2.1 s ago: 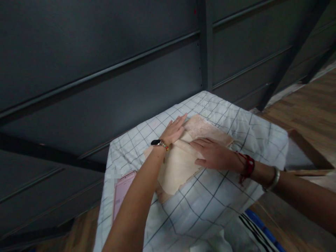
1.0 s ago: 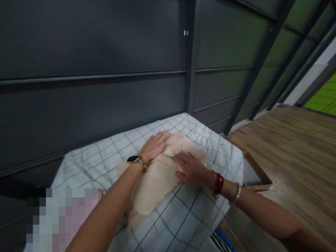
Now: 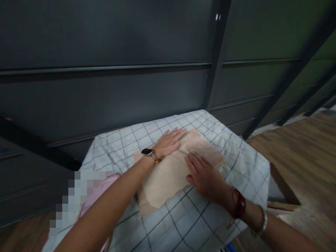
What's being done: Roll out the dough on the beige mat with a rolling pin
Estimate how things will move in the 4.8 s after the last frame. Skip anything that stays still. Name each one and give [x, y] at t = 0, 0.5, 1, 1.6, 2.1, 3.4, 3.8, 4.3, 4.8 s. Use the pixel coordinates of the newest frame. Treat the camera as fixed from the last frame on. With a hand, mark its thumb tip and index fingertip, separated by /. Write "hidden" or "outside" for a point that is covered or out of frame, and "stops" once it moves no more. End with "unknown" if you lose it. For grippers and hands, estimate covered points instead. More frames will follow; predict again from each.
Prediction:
wooden rolling pin: [185, 150] [185, 150] [185, 154] [182, 151] [184, 152] [186, 143] [182, 155] [185, 163] [195, 154]
left hand: [179, 141]/[186, 130] [177, 142]/[185, 131] [181, 141]/[188, 131] [175, 144]/[183, 134] [178, 139]/[185, 129] [184, 130]/[184, 121] [173, 148]/[176, 137] [187, 146]/[192, 136] [197, 139]/[201, 130]
right hand: [187, 175]/[185, 159] [188, 171]/[187, 159] [191, 167]/[188, 156] [185, 171]/[183, 157] [191, 159]/[188, 150] [195, 142]/[194, 140] [192, 170]/[186, 161] [197, 181]/[190, 172] [200, 173]/[197, 162]

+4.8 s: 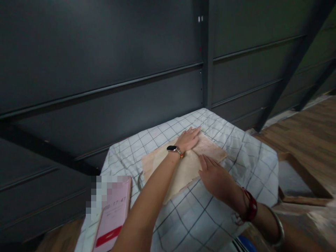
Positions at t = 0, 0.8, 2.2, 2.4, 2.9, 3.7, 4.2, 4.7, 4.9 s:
wooden rolling pin: [196, 152] [193, 155] [198, 154] [197, 152] [191, 162] [193, 158] [201, 155] [187, 134] [173, 140]
left hand: [197, 138]/[201, 128] [192, 140]/[197, 130] [203, 134]/[206, 124] [202, 133]/[205, 124] [189, 143]/[193, 131] [191, 139]/[195, 129] [197, 133]/[197, 124] [176, 171]/[172, 156] [179, 178]/[179, 163]
right hand: [202, 170]/[199, 160] [201, 175]/[195, 161] [211, 168]/[205, 156] [210, 170]/[204, 157] [193, 188]/[187, 173] [202, 179]/[195, 167] [214, 170]/[206, 158] [205, 145]/[197, 134] [193, 145]/[184, 138]

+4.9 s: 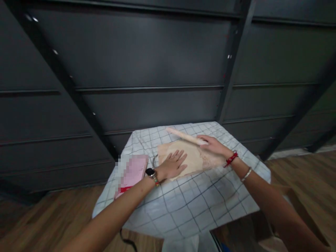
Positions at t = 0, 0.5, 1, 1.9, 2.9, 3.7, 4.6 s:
wooden rolling pin: [188, 137] [176, 152] [180, 152] [183, 161] [183, 155] [182, 158] [183, 164]
left hand: [186, 167]/[187, 157] [182, 161]/[187, 156] [177, 146]/[175, 141] [183, 160]/[183, 155] [182, 151]/[182, 148] unknown
right hand: [202, 145]/[196, 138] [192, 152]/[185, 148] [184, 146]/[186, 149] [191, 161]/[187, 158] [187, 153]/[183, 152] [186, 151]/[183, 149] [192, 161]/[185, 157]

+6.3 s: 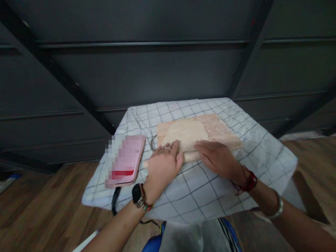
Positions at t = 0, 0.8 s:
wooden rolling pin: [185, 157] [185, 144]
left hand: [181, 153]/[178, 143] [174, 133]/[175, 129]
right hand: [201, 156]/[194, 149] [189, 132]/[186, 131]

